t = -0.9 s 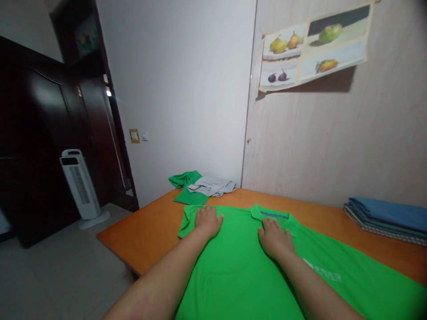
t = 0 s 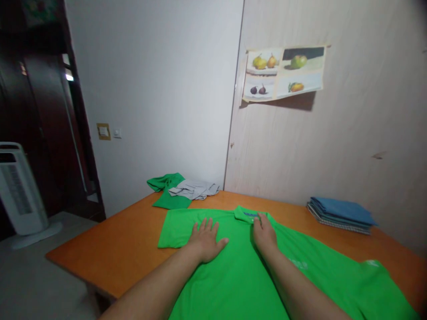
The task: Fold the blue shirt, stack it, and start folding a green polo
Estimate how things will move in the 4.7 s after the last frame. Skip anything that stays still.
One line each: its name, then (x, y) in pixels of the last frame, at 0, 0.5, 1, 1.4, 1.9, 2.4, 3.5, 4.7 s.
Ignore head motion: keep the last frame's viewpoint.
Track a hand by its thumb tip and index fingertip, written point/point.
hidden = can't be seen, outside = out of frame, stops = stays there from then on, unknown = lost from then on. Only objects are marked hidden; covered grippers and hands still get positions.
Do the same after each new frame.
bright green polo shirt with white logo: (244, 284) (243, 285) (242, 279) (243, 280) (244, 274) (245, 270) (250, 274) (259, 253)
right hand: (257, 221)/(257, 215) (247, 227)/(245, 224) (247, 220)/(247, 223) (248, 218)/(249, 227) (255, 214)/(250, 217) (264, 210)/(259, 216) (277, 214)/(278, 219) unknown

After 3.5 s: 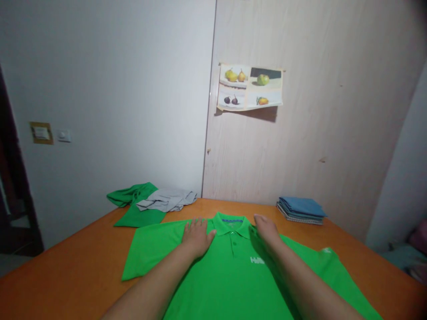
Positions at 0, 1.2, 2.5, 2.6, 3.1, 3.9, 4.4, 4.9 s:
bright green polo shirt with white logo: (230, 286) (238, 260) (238, 260) (238, 260) (243, 265) (243, 271) stops

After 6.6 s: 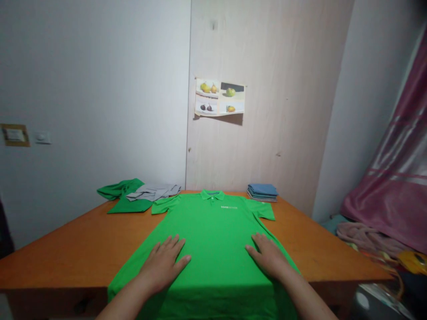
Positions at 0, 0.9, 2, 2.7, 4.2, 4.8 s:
left hand: (189, 258)/(185, 242) (195, 248)/(190, 235) (197, 249)/(194, 235) (155, 209)/(157, 207) (190, 183)/(190, 187) (190, 211)/(187, 207)
right hand: (248, 248)/(254, 237) (236, 236)/(242, 227) (211, 222)/(218, 214) (208, 229)/(213, 220) (207, 227)/(212, 219) (206, 226)/(212, 218)

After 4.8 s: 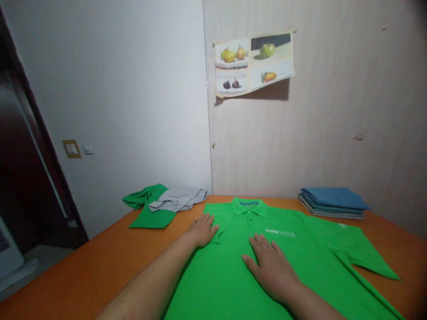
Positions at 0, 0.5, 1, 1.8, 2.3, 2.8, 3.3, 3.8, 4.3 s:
bright green polo shirt with white logo: (248, 271) (252, 267) (252, 267) (252, 267) (254, 264) stops
left hand: (219, 226)/(215, 218) (230, 227)/(221, 217) (237, 230)/(226, 218) (242, 235)/(231, 222) stops
right hand: (244, 257)/(250, 240) (244, 256)/(250, 240) (244, 255)/(250, 238) (283, 217)/(281, 219) unknown

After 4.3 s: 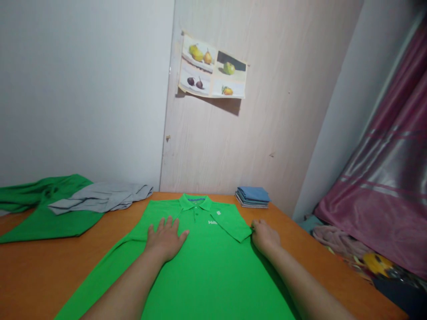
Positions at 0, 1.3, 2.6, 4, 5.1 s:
right hand: (258, 231)/(253, 231) (227, 222)/(235, 220) (210, 220)/(219, 213) (229, 243)/(239, 231) (229, 249)/(238, 235)

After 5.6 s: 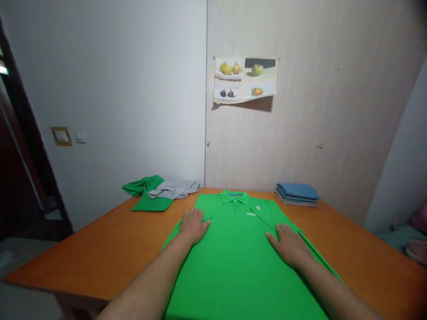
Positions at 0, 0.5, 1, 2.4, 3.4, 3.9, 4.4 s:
bright green polo shirt with white logo: (236, 245) (236, 245) (236, 245) (243, 261) (240, 254) (237, 251) (234, 248)
left hand: (210, 222)/(203, 213) (205, 253)/(202, 237) (184, 277)/(186, 270) outside outside/(104, 294) unknown
right hand: (267, 235)/(277, 226) (271, 239)/(278, 228) (316, 299)/(304, 284) outside outside unknown

